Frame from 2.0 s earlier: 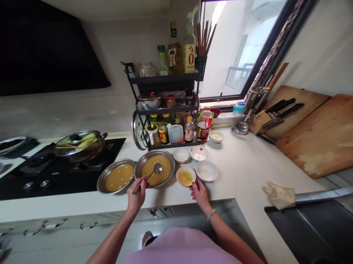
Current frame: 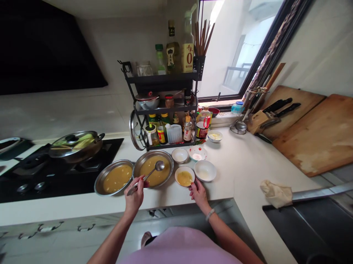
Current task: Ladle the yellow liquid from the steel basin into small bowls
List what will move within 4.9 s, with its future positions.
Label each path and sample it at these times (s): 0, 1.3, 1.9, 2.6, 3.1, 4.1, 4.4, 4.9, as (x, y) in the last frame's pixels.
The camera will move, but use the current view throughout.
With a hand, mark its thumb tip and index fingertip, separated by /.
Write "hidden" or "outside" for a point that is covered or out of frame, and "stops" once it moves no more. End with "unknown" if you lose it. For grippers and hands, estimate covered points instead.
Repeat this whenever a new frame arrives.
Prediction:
steel ladle: (148, 176) (156, 177) (167, 182) (145, 181) (148, 178) (143, 179) stops
left hand: (143, 178)/(145, 177) (148, 176)/(150, 176) (161, 186)/(164, 182) (137, 182)/(139, 181) (140, 178)/(142, 178) (140, 183)/(142, 181) (137, 184)/(139, 183) (135, 181)/(136, 180)

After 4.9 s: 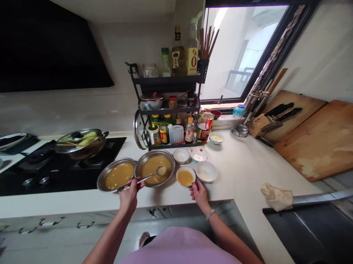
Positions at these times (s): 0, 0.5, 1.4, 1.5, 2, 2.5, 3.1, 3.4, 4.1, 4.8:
steel ladle: (145, 178) (162, 177) (147, 180) (146, 182) (144, 179) (158, 176) (169, 181) (149, 175) (144, 177) (161, 176)
left hand: (137, 178)/(139, 178) (155, 175)/(158, 176) (143, 181)/(145, 181) (142, 181)/(144, 181) (137, 178)/(138, 178) (149, 175)/(151, 176) (164, 185)/(168, 181) (143, 177)/(146, 175) (136, 177)/(139, 177) (154, 174)/(156, 175)

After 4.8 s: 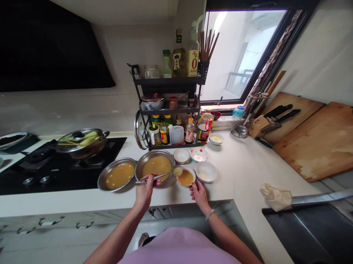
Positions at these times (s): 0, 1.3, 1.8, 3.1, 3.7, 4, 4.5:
steel ladle: (162, 175) (151, 174) (146, 177) (151, 174) (148, 174) (146, 175) (156, 173)
left hand: (154, 174)/(156, 175) (143, 175)/(146, 174) (138, 176)/(139, 176) (147, 175)/(149, 174) (140, 175)/(143, 174) (138, 175)/(140, 175) (148, 172)/(148, 173)

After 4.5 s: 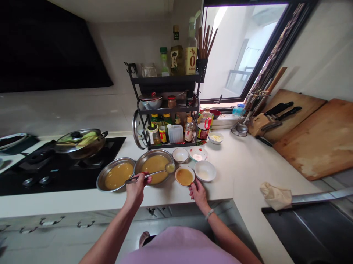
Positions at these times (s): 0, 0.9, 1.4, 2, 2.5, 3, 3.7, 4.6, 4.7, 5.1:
steel ladle: (154, 173) (152, 173) (147, 176) (145, 175) (159, 173) (170, 177) (151, 176) (148, 172) (151, 171) (165, 174)
left hand: (146, 173)/(147, 173) (147, 176)/(150, 174) (140, 176)/(142, 176) (136, 175)/(138, 175) (148, 172)/(150, 173) (165, 181)/(169, 179) (148, 176)/(149, 177) (141, 171)/(142, 171) (144, 170)/(145, 171) (159, 172)/(161, 173)

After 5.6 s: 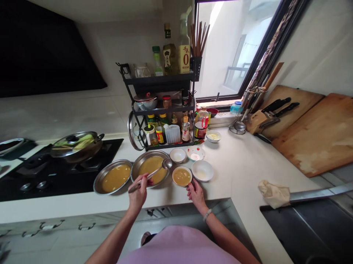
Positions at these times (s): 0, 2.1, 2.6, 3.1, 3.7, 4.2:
steel ladle: (153, 173) (132, 174) (154, 167) (180, 166) (168, 162) (139, 171)
left hand: (146, 176)/(150, 175) (125, 173)/(127, 173) (146, 165)/(148, 166) (172, 162)/(175, 163) (161, 163)/(166, 162) (138, 174)/(139, 174)
right hand: (189, 183)/(190, 177) (220, 184)/(218, 181) (218, 185)/(215, 182) (213, 184)/(213, 175) (214, 185)/(212, 180) (214, 184)/(213, 180)

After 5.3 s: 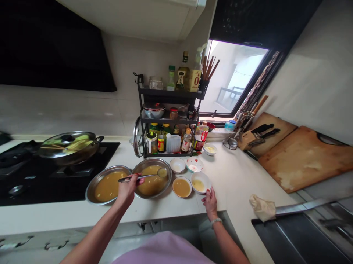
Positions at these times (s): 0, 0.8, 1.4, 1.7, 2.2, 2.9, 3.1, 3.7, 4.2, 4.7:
steel ladle: (146, 176) (190, 180) (149, 176) (138, 181) (139, 178) (171, 173) (183, 174) (178, 174) (143, 179) (143, 178)
left hand: (138, 174)/(140, 174) (188, 177)/(189, 179) (143, 176)/(145, 176) (135, 183)/(136, 183) (131, 178)/(133, 177) (163, 168)/(165, 170) (176, 168)/(179, 170) (172, 175)/(175, 175) (140, 180)/(142, 180) (135, 177)/(137, 177)

